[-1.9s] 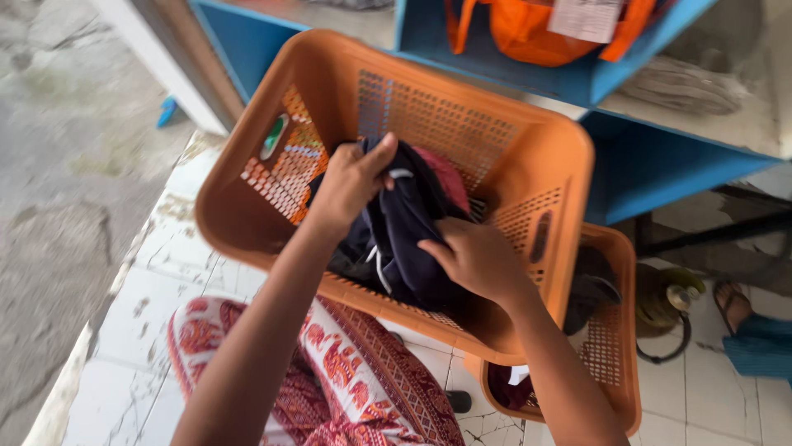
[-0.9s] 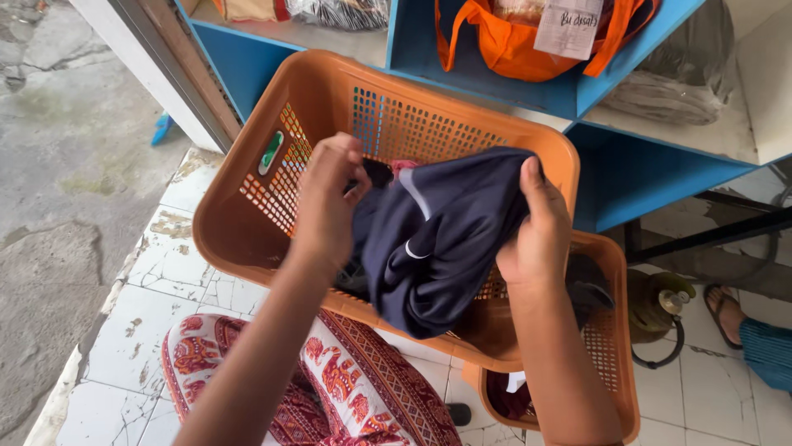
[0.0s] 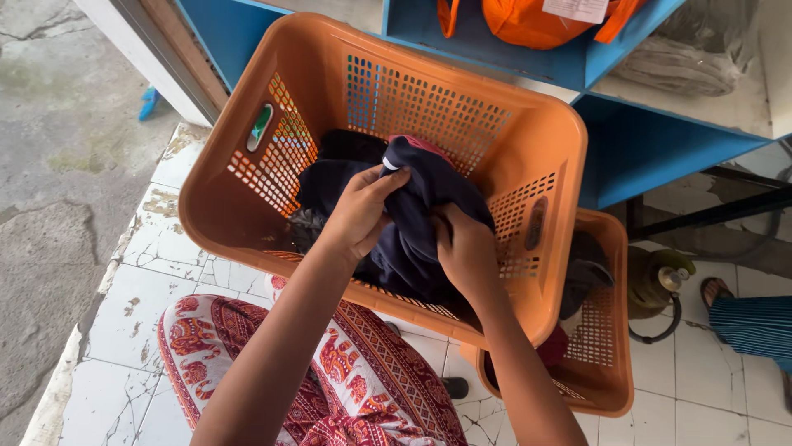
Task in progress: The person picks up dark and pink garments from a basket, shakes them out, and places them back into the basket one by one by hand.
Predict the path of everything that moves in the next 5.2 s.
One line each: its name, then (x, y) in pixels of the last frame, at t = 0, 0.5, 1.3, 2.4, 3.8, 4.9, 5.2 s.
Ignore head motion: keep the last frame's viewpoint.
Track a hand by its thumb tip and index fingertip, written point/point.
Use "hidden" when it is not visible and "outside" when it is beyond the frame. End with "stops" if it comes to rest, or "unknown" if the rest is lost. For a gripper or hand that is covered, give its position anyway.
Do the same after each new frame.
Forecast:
navy pants with white piping: (418, 221) (413, 212) (440, 198) (406, 204) (428, 208) (451, 231) (459, 226)
left hand: (404, 173)/(415, 173) (365, 146)/(373, 148) (400, 171)/(401, 184) (370, 169)/(399, 169) (374, 185)/(400, 173) (405, 197)/(353, 145) (426, 222)/(430, 196)
right hand: (442, 222)/(444, 218) (459, 206)/(462, 188) (538, 136)/(542, 104) (428, 214)/(443, 168) (494, 197)/(515, 196) (542, 163)/(513, 163) (531, 160)/(504, 158)

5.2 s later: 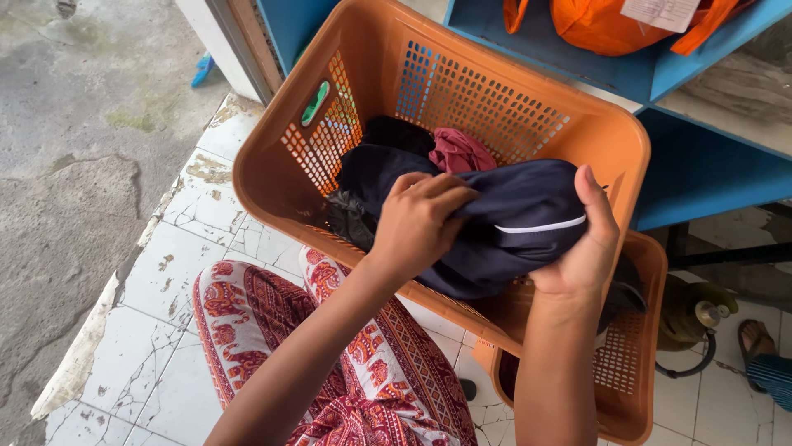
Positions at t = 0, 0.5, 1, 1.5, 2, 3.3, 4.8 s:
navy pants with white piping: (501, 225) (460, 200) (481, 209) (471, 211) (447, 197) (461, 211) (452, 217)
left hand: (467, 218)/(476, 191) (416, 169)/(436, 162) (479, 230)/(445, 164) (452, 192)/(447, 197) (412, 157)/(431, 164) (441, 192)/(428, 150) (438, 208)/(437, 178)
right hand: (588, 167)/(559, 162) (483, 225)/(527, 194) (544, 192)/(534, 168) (482, 201)/(516, 183) (478, 206)/(502, 199) (524, 200)/(510, 202) (487, 198)/(479, 204)

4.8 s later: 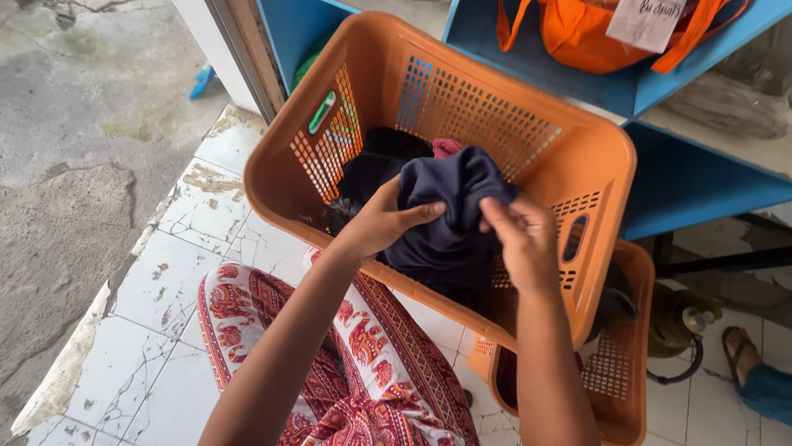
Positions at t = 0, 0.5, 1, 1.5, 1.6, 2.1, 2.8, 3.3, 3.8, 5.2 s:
navy pants with white piping: (452, 217) (463, 211) (427, 217) (439, 216) (435, 219) (449, 221) (461, 217) (459, 217) (434, 223) (547, 209)
left hand: (438, 209)/(436, 181) (460, 227)/(437, 174) (411, 168)/(430, 180) (393, 150)/(419, 170) (396, 150)/(418, 170) (414, 162)/(415, 174) (440, 190)/(422, 178) (413, 208)/(404, 184) (443, 216)/(403, 137) (453, 261)/(447, 188)
right hand: (485, 198)/(478, 204) (518, 188)/(510, 183) (458, 207)/(464, 214) (502, 208)/(511, 208) (500, 214)/(515, 200) (526, 178)/(511, 197) (527, 174)/(519, 189) (546, 161)/(536, 172) (432, 217)/(441, 192) (671, 201)/(677, 212)

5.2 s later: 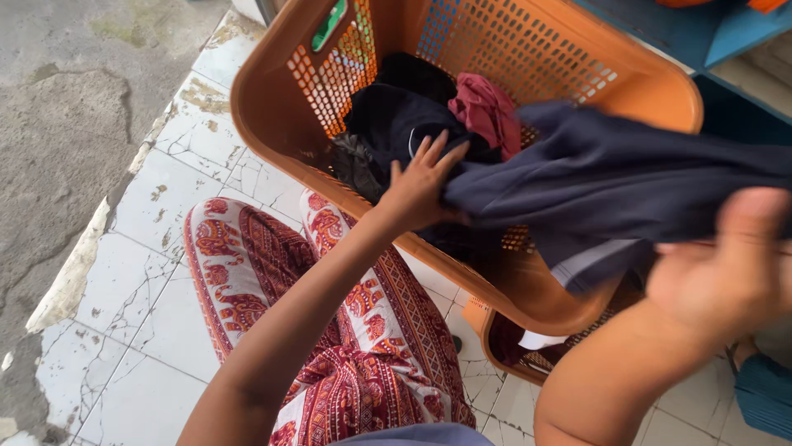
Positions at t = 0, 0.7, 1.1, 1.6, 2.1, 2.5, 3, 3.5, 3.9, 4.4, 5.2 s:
navy pants with white piping: (582, 180) (473, 134) (495, 171) (464, 178) (484, 200) (505, 199) (419, 102) (424, 138) (419, 137) (426, 155) (425, 156)
left hand: (463, 225)/(467, 144) (460, 108)/(466, 85) (486, 240)/(468, 150) (461, 194)/(457, 177) (495, 203)/(498, 176) (491, 180)/(495, 143) outside (448, 74)/(445, 45) (410, 56)/(408, 30) (435, 94)/(427, 64) (373, 136)/(374, 93)
right hand: (745, 187)/(746, 201) (457, 194)/(482, 194) (548, 177)/(540, 176) (549, 186)/(549, 159) (521, 205)/(535, 177) (545, 192)/(559, 163) (513, 166)/(552, 148) (439, 139)/(476, 97) (502, 140)/(495, 123) (425, 181)/(499, 118) (474, 146)/(487, 110)

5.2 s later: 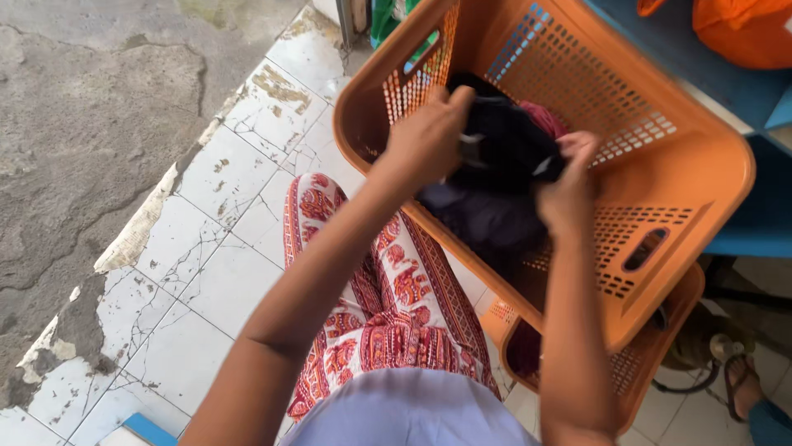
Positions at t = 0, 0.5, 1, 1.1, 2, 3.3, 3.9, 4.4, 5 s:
navy pants with white piping: (495, 171) (567, 129) (574, 182) (582, 188) (564, 168) (598, 120) (730, 149) (716, 172) (764, 270)
left hand: (451, 144)/(461, 104) (517, 40)/(500, 23) (473, 119)/(510, 62) (491, 137)/(516, 106) (515, 111)/(552, 83) outside (549, 190)/(540, 116) (678, 52)/outside (769, 267)/outside
right hand: (541, 168)/(563, 137) (671, 129)/(696, 84) (642, 196)/(649, 153) (652, 207)/(651, 177) (600, 142)/(631, 136) outside unknown

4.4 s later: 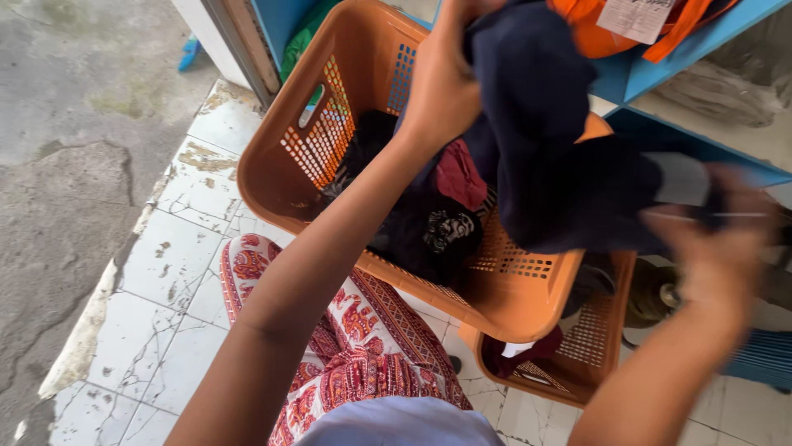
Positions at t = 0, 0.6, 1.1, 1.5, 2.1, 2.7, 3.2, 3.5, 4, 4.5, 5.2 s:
navy pants with white piping: (557, 155) (617, 225) outside (765, 441) (605, 282) hidden hidden hidden hidden hidden hidden
pink garment: (460, 176) (460, 176) (460, 176) (460, 176) (460, 176) (460, 176) (460, 176) (460, 176) (468, 143) (484, 120) (512, 168)
left hand: (508, 65)/(486, 18) (622, 221)/(634, 163) (621, 381)/(682, 326) (597, 329)/(614, 299) (627, 322)/(659, 272) (401, 172)/(394, 133) (378, 210)/(373, 196) (367, 223)/(363, 221) (442, 185)/(444, 163) (439, 149)/(430, 99) (389, 153)/(392, 145)
right hand: (620, 222)/(693, 161) (543, 251)/(574, 205) outside (717, 441)/(730, 426) (628, 314)/(654, 307) (436, 215)/(435, 192) (418, 210)/(434, 203) (430, 206)/(443, 212) (446, 184)/(454, 172) (494, 80)/(532, 81) (627, 110)/(677, 123)

